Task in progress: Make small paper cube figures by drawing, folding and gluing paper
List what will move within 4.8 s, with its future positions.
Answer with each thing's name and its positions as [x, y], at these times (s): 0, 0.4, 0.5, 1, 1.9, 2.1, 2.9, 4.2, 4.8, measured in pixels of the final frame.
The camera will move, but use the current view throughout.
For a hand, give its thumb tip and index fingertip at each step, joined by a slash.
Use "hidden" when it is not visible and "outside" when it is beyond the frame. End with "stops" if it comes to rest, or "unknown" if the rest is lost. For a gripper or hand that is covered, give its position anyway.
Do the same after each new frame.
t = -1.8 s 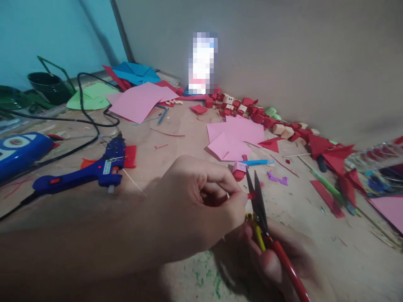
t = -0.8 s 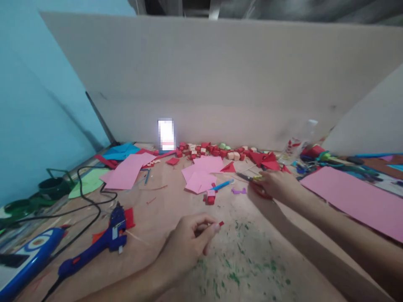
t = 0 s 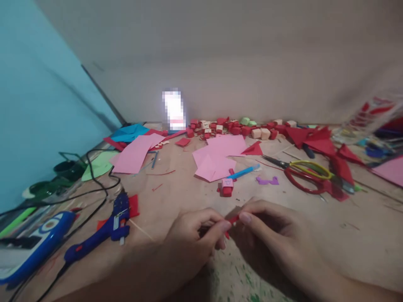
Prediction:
small red paper strip: [233, 220] [240, 217] [238, 213] [231, 219] [230, 228] [231, 223] [235, 241] [229, 236] [232, 241]
left hand: [230, 219]/[228, 237] [228, 220]/[225, 236] [227, 217]/[225, 233] [224, 221]/[224, 227] [229, 234]/[234, 233] [226, 230]/[234, 232] [234, 235]/[237, 243] [231, 232]/[234, 223] [235, 231]/[234, 231]
right hand: [240, 212]/[239, 228] [250, 205]/[251, 223] [252, 201]/[252, 217] [237, 216]/[235, 220] [240, 225]/[233, 228] [239, 225]/[232, 229] [239, 237]/[233, 242] [239, 224]/[230, 229] [241, 230]/[232, 234]

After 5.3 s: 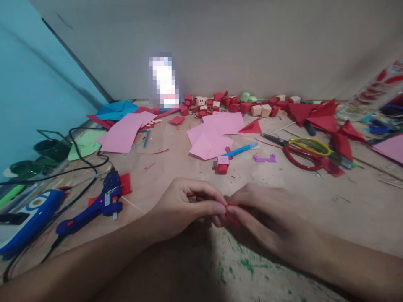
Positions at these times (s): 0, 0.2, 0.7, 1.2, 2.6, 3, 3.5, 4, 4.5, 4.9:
small red paper strip: [229, 215] [228, 214] [228, 217] [223, 210] [220, 207] [220, 206] [222, 207] [223, 207] [224, 200] [223, 195]
left hand: [229, 211]/[227, 209] [229, 209]/[225, 210] [228, 206]/[222, 209] [226, 202]/[221, 199] [224, 197]/[221, 196] [223, 196]/[220, 195] [225, 198]/[224, 197] [227, 200]/[225, 198] [229, 209]/[227, 196] [227, 201]/[220, 195]
right hand: [233, 206]/[227, 214] [232, 208]/[227, 216] [233, 212]/[221, 219] [233, 204]/[225, 210] [232, 209]/[220, 213] [232, 210]/[219, 213] [231, 202]/[227, 208] stops

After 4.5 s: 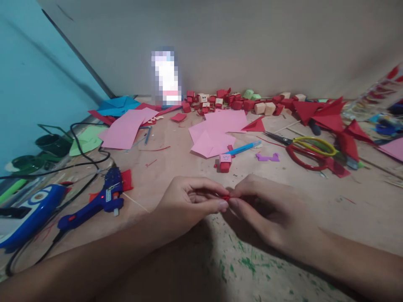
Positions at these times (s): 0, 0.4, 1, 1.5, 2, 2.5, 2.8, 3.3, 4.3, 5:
small red paper strip: [227, 198] [225, 193] [228, 195] [228, 196] [227, 197] [227, 195] [229, 196] [227, 193] [229, 202] [229, 206]
left hand: [231, 207]/[229, 195] [229, 200]/[222, 193] [228, 199]/[226, 195] [229, 201]/[225, 195] [226, 200]/[226, 201] [228, 201]/[225, 194] [227, 202]/[225, 198] [227, 200]/[224, 196] [229, 201]/[233, 201] [228, 203]/[227, 205]
right hand: [236, 197]/[233, 205] [236, 198]/[231, 204] [235, 196]/[233, 203] [235, 195]/[230, 200] [235, 199]/[228, 204] [236, 195]/[229, 201] [235, 193]/[227, 188] [232, 192]/[224, 188] [231, 200]/[227, 196] [227, 199]/[227, 207]

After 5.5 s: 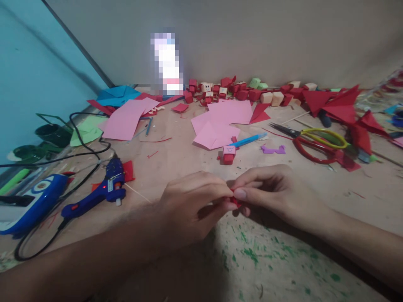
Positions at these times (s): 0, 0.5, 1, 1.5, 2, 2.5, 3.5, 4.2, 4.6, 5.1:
small red paper strip: [234, 200] [235, 200] [233, 193] [232, 193] [231, 187] [230, 184] [229, 183] [233, 178] [235, 175] [235, 187]
left hand: [234, 205]/[244, 204] [227, 200]/[238, 203] [228, 193]/[230, 199] [229, 191]/[231, 197] [225, 190]/[228, 187] [228, 191]/[229, 193] [224, 185]/[224, 184] [224, 181]/[235, 176] [225, 180]/[235, 173] [231, 187]/[225, 181]
right hand: [229, 192]/[231, 200] [230, 193]/[232, 198] [228, 198]/[230, 200] [233, 195]/[231, 204] [235, 187]/[229, 191] [235, 182]/[231, 183] [233, 185]/[227, 185] [240, 177]/[235, 173] [246, 171]/[239, 172] [316, 145]/[310, 142]

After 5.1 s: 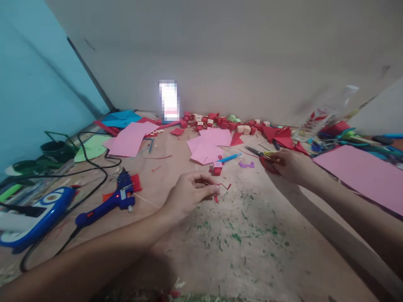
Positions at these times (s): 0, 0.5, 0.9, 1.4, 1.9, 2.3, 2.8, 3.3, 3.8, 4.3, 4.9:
scissors with red and yellow handles: [268, 157] [257, 164] [241, 175] [238, 172] [252, 212] [245, 216] [241, 214] [245, 215] [246, 214] stops
small red paper strip: [224, 186] [223, 180] [222, 183] [221, 179] [216, 181] [218, 182] [216, 183] [218, 182] [220, 184] [222, 185] [223, 187]
left hand: [221, 186]/[217, 183] [219, 182]/[215, 179] [223, 189]/[219, 182] [221, 185]/[220, 179] [220, 182]/[216, 177] [221, 184]/[217, 179] [220, 185]/[218, 181] [218, 185]/[219, 183] [219, 188]/[222, 187] [218, 190]/[221, 189] [219, 191]/[223, 191]

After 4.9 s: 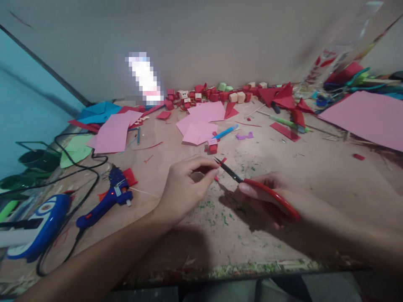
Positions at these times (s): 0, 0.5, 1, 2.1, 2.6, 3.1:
scissors with red and yellow handles: [249, 185] [261, 161] [270, 148] stops
small red paper strip: [220, 164] [218, 165] [220, 167] [218, 172] stops
right hand: [237, 184]/[265, 209] [245, 168]/[265, 177] [254, 156]/[251, 154] [221, 170]/[223, 176] [220, 174]/[221, 178] [219, 171]/[222, 175]

